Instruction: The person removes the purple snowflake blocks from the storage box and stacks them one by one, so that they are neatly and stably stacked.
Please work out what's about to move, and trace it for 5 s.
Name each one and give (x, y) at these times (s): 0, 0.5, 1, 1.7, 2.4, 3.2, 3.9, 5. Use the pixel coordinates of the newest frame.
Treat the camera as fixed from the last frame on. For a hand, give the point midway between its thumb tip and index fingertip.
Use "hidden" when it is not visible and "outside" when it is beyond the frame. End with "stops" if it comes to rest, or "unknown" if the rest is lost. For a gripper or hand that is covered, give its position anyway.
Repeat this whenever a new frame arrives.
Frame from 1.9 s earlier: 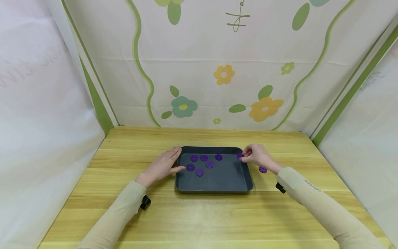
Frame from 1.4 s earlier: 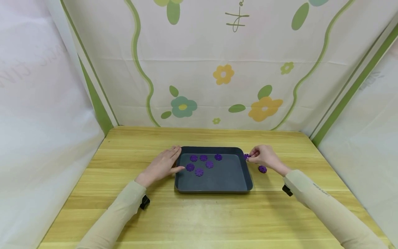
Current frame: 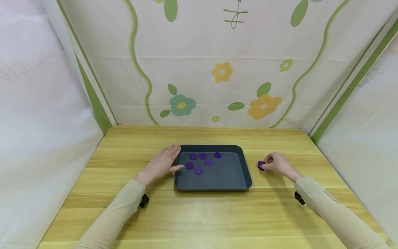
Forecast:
right hand: (265, 168) (265, 170) (265, 169) (266, 169) (258, 160) (235, 155) (224, 156) (219, 160)

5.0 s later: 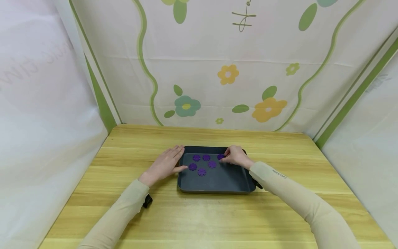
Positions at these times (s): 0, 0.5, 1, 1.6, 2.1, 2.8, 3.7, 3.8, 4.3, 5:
dark purple snowflake block: (221, 157) (221, 157) (221, 157) (220, 157) (216, 158) (216, 159) (218, 160) (218, 160) (222, 160) (235, 158)
right hand: (222, 162) (222, 162) (222, 161) (221, 160) (223, 162) (216, 160) (219, 161) (220, 161) (223, 161) (238, 159)

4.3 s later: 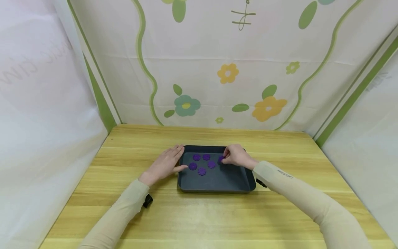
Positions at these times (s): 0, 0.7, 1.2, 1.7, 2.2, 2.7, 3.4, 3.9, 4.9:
dark purple snowflake block: (222, 159) (235, 157) (242, 157) (251, 157) (259, 161) (264, 165) stops
right hand: (223, 161) (238, 159) (245, 160) (255, 161) (262, 166) (268, 169) stops

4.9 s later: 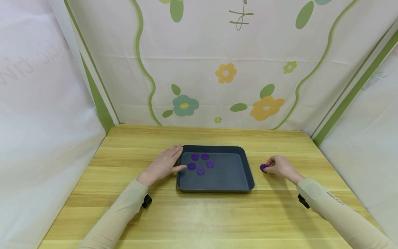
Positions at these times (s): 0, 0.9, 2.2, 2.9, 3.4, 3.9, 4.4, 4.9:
right hand: (268, 170) (268, 164) (238, 158) (224, 161) (218, 163) (212, 165) stops

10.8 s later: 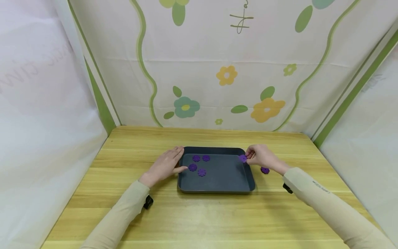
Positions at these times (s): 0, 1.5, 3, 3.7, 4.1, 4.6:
light purple snowflake block: (243, 158) (265, 166) stops
right hand: (248, 161) (269, 170) (270, 172) (270, 172) (271, 168) (262, 161)

